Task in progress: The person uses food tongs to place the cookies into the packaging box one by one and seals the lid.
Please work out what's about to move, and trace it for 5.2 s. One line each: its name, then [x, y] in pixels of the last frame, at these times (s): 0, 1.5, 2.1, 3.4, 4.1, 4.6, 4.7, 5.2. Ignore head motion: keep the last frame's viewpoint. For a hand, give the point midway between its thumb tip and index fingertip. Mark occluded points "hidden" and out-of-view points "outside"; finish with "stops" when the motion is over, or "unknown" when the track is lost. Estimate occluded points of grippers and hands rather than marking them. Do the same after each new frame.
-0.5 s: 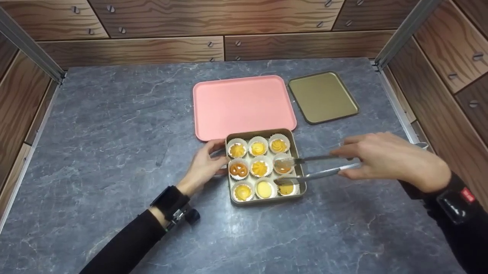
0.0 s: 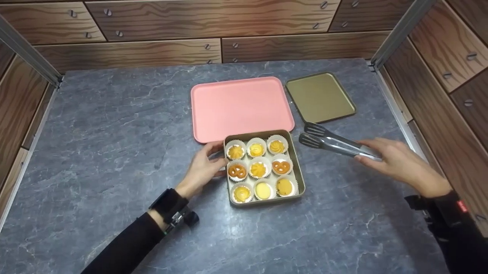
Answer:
metal food tongs: [348, 148] [349, 164] stops
square gold tin lid: [320, 98] [320, 98] [320, 99] [323, 98] [323, 78] [283, 100] [276, 105] [274, 135]
left hand: [234, 155] [234, 155] [234, 155] [234, 155] [234, 154] [240, 129] [245, 128] [240, 135]
right hand: [360, 154] [364, 120] [352, 107] [359, 114] [356, 107] [325, 122] [320, 125] [304, 134]

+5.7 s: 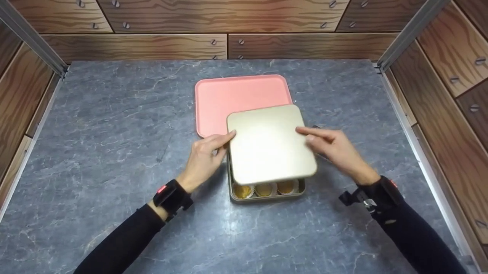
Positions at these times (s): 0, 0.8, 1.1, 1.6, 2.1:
square gold tin lid: [271, 144] [265, 160] stops
left hand: [239, 144] [237, 153] [238, 155] [238, 156] [247, 151]
right hand: [308, 139] [301, 150] [301, 151] [302, 154] [294, 150]

